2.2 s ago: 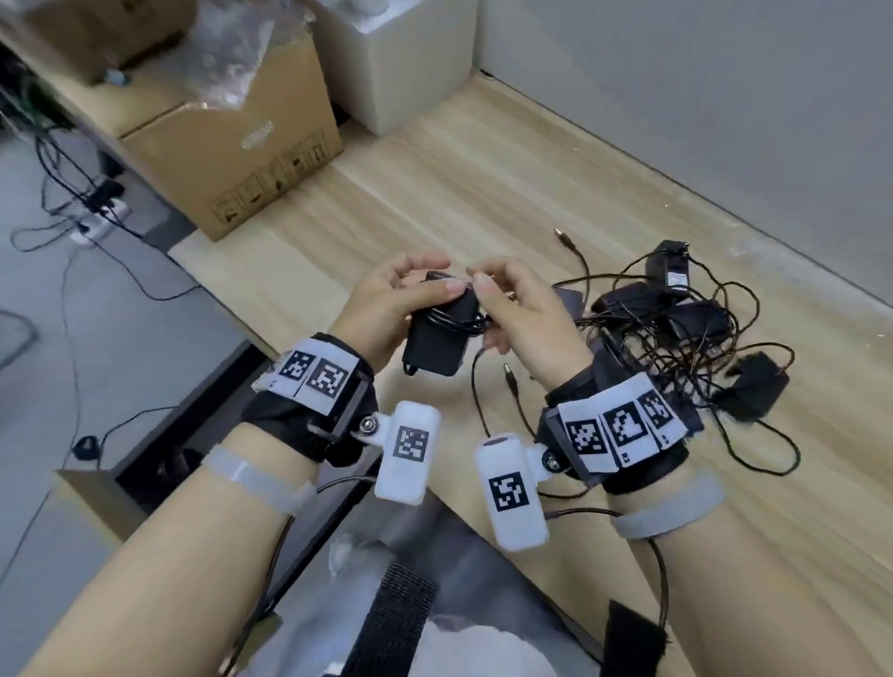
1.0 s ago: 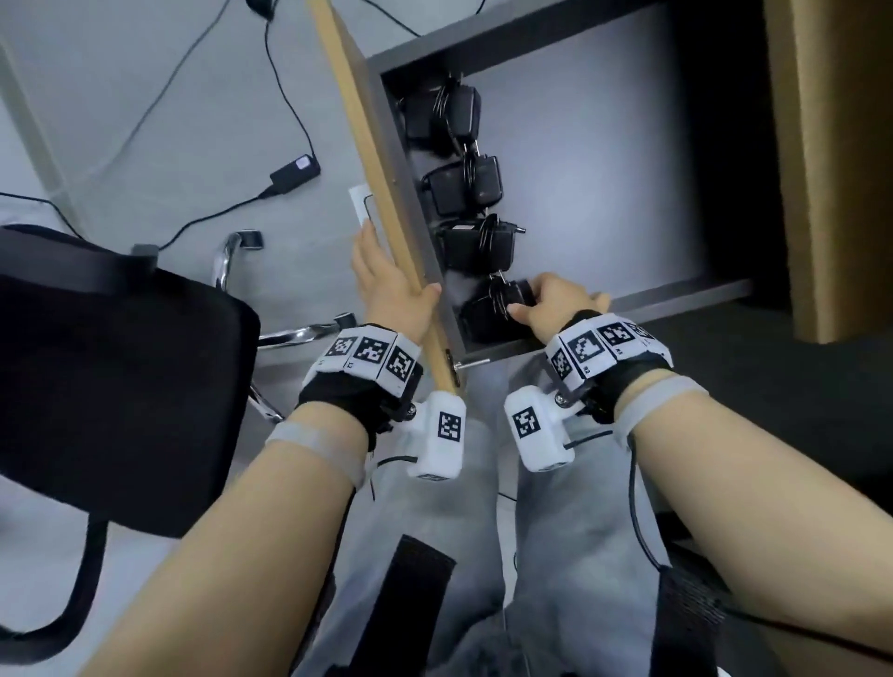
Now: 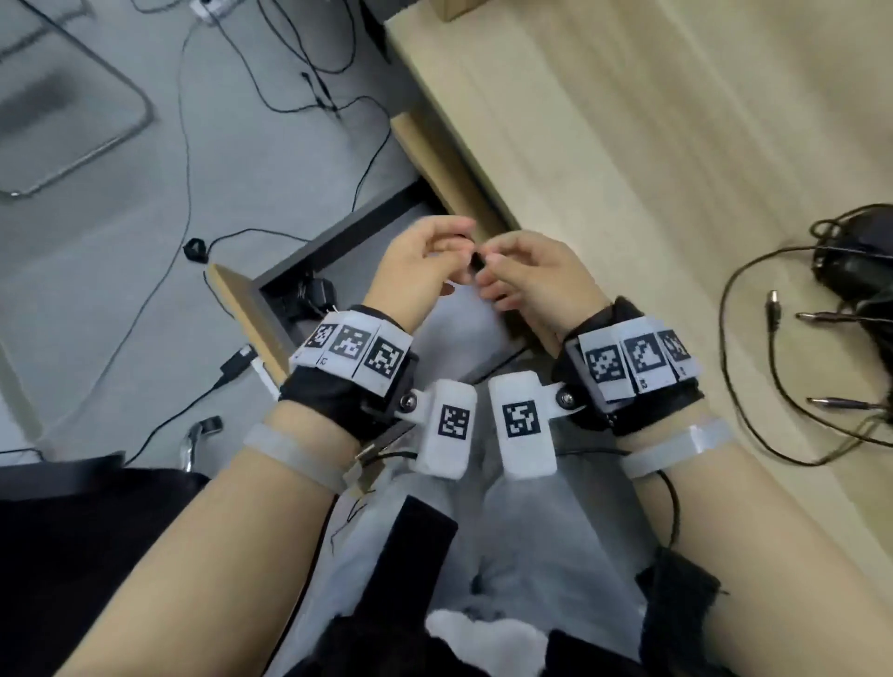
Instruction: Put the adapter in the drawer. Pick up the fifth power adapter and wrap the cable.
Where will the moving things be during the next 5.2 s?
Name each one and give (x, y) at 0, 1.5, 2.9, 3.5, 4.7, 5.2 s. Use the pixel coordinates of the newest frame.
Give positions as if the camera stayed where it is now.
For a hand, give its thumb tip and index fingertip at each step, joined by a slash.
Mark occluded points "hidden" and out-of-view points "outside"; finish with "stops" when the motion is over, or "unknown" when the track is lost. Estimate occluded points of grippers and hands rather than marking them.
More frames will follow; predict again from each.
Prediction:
black power adapter with cable: hidden (842, 271) outside outside outside outside
left hand: (459, 256)/(471, 228) (842, 291)/(874, 279) unknown
right hand: (486, 256)/(477, 255) (887, 294)/outside unknown

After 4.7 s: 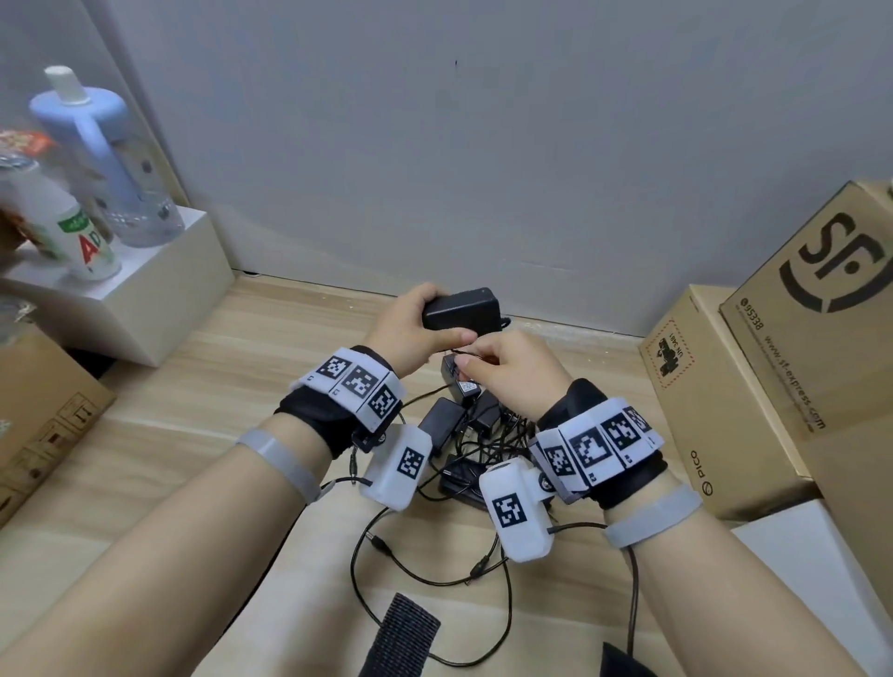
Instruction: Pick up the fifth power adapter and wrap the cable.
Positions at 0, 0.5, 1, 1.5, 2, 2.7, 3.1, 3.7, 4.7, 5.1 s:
black power adapter with cable: (462, 311) (474, 342) (466, 273) (455, 281) (428, 273) (459, 304) (454, 318) (464, 349) (443, 369) (469, 357)
left hand: (474, 337)/(458, 309) (471, 373)/(470, 327) (465, 271)/(473, 271) (457, 275)/(456, 278) (429, 271)/(419, 271) (462, 303)/(448, 301) (461, 330)/(436, 312) (459, 367)/(477, 328) (438, 392)/(438, 353) (464, 386)/(467, 336)
right hand: (456, 354)/(463, 379) (486, 307)/(489, 309) (478, 358)/(464, 372) (501, 365)/(490, 393) (514, 399)/(504, 422) (470, 358)/(459, 370) (445, 366)/(451, 390) (492, 328)/(483, 345) (465, 342)/(469, 346) (502, 354)/(486, 361)

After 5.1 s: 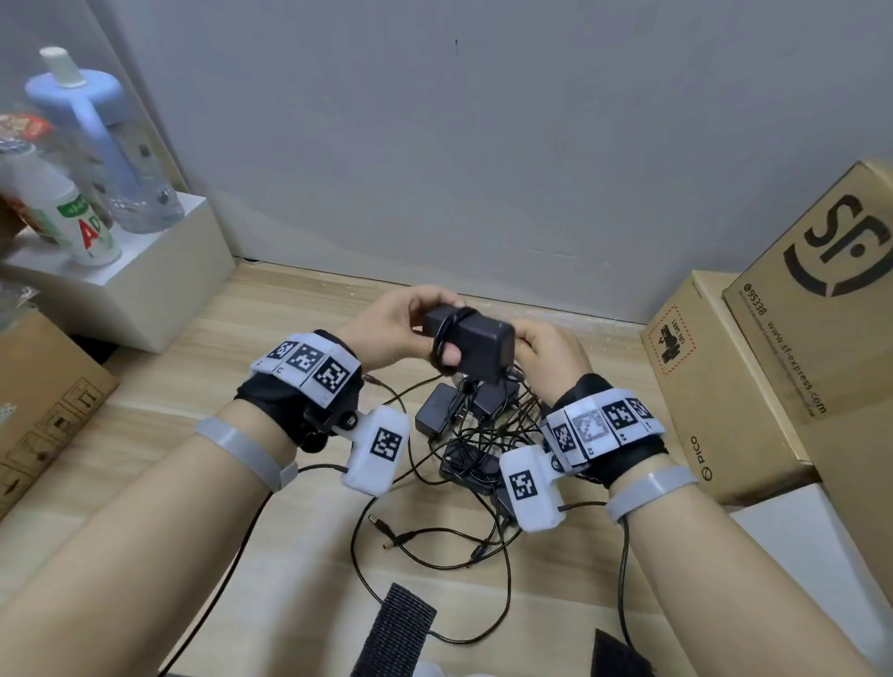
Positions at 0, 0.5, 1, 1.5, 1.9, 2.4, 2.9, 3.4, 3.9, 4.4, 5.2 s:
black power adapter with cable: (469, 341) (465, 305) (449, 375) (464, 298) (446, 293) (445, 302) (455, 309) (463, 307) (459, 321) (455, 330) (486, 378)
left hand: (463, 369)/(466, 319) (470, 313)/(451, 294) (443, 398)/(454, 359) (467, 317)/(453, 287) (451, 299)/(431, 282) (447, 303)/(430, 268) (448, 319)/(456, 266) (448, 321)/(460, 268) (465, 339)/(461, 282) (461, 355)/(463, 306) (463, 388)/(478, 345)
right hand: (502, 339)/(486, 345) (455, 366)/(462, 385) (480, 329)/(473, 344) (473, 358)/(457, 374) (449, 364)/(436, 349) (462, 365)/(424, 354) (476, 306)/(477, 281) (481, 312)/(476, 309) (471, 308)/(471, 310) (460, 322)/(462, 307) (490, 311)/(502, 324)

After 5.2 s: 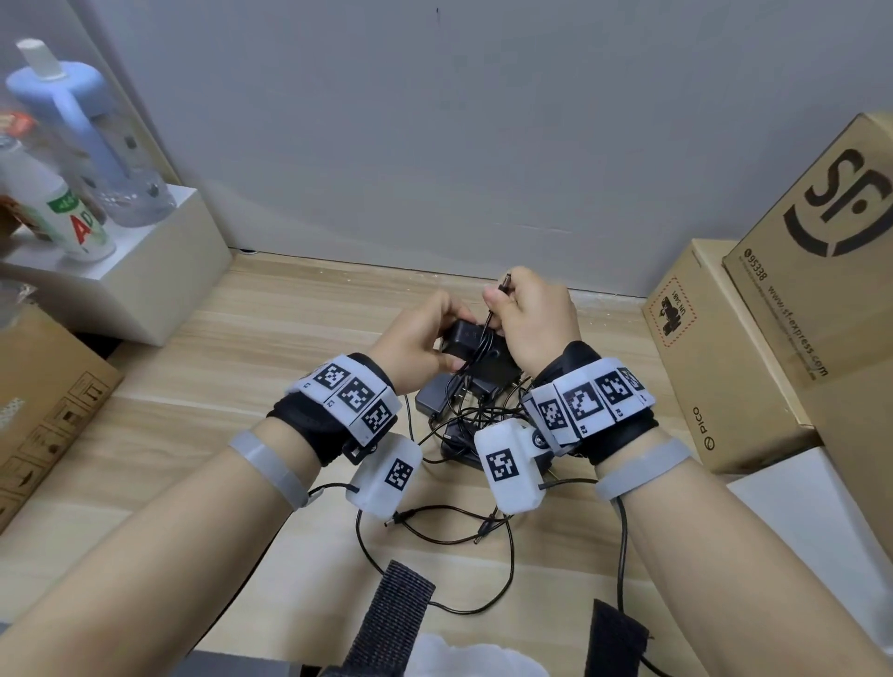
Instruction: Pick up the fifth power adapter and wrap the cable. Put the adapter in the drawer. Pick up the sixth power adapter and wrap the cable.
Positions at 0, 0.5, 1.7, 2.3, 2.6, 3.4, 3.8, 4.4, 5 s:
black power adapter with cable: (479, 353) (439, 389) outside outside outside hidden hidden hidden hidden
black power adapter with cable: (437, 394) (437, 394) (437, 394) (437, 394) (437, 394) (437, 394) (441, 384) (421, 378) (434, 254)
left hand: (457, 365)/(469, 321) (444, 362)/(448, 350) outside outside outside (321, 479)/(327, 458) (437, 402)/(430, 378) (440, 396)/(413, 372) (442, 300)/(442, 230)
right hand: (480, 286)/(494, 299) (470, 346)/(455, 349) outside outside outside (361, 455)/(344, 452) (482, 411)/(472, 399) (464, 415)/(457, 400) (444, 288)/(437, 324)

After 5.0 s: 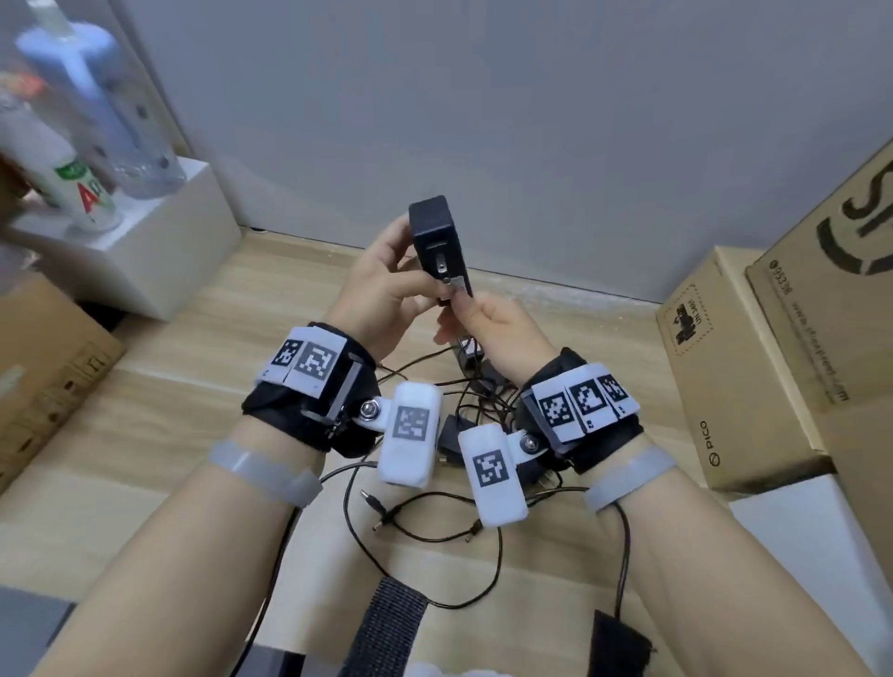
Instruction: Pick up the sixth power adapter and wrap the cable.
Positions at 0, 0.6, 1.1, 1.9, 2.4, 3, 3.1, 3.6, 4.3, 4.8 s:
black power adapter with cable: (440, 248) (474, 241) (474, 247) (465, 295) (479, 291) (468, 264) (464, 279) (460, 357) (471, 253) (484, 272)
left hand: (444, 298)/(449, 224) (478, 228)/(494, 241) (482, 248)/(482, 238) (471, 326)/(462, 288) (481, 309)/(490, 276) (481, 284)/(456, 255) (475, 303)/(452, 273) (456, 387)/(464, 343) (462, 251)/(484, 260) (496, 282)/(498, 282)
right hand: (448, 285)/(439, 321) (531, 189)/(518, 188) (477, 302)/(465, 328) (458, 325)/(468, 335) (510, 286)/(493, 283) (475, 345)/(455, 354) (476, 344)/(456, 351) (500, 326)/(478, 327) (487, 366)/(483, 387) (449, 330)/(457, 297)

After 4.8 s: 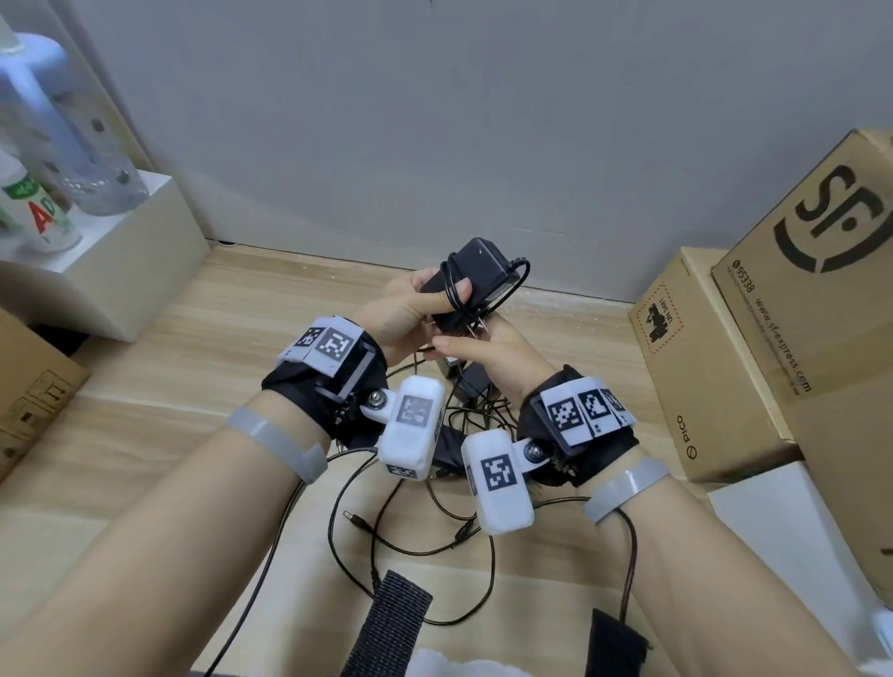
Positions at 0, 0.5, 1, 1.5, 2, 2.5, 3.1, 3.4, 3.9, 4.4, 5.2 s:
black power adapter with cable: (467, 283) (447, 283) (440, 311) (465, 326) (457, 288) (451, 344) (471, 297) (451, 293) (439, 301) (455, 303) (459, 306)
left hand: (481, 293)/(481, 291) (452, 288)/(438, 280) (442, 336)/(434, 300) (465, 356)/(465, 305) (462, 306)/(445, 279) (455, 370)/(450, 328) (477, 327)/(466, 292) (460, 307)/(436, 280) (456, 305)/(450, 261) (453, 311)/(458, 264) (463, 324)/(460, 272)
right hand: (433, 341)/(439, 307) (455, 338)/(433, 343) (446, 337)/(434, 357) (484, 311)/(469, 309) (456, 342)/(442, 359) (465, 323)/(472, 333) (476, 332)/(475, 355) (453, 348)/(458, 369) (463, 324)/(467, 313) (480, 295)/(491, 274) (477, 309)/(461, 299)

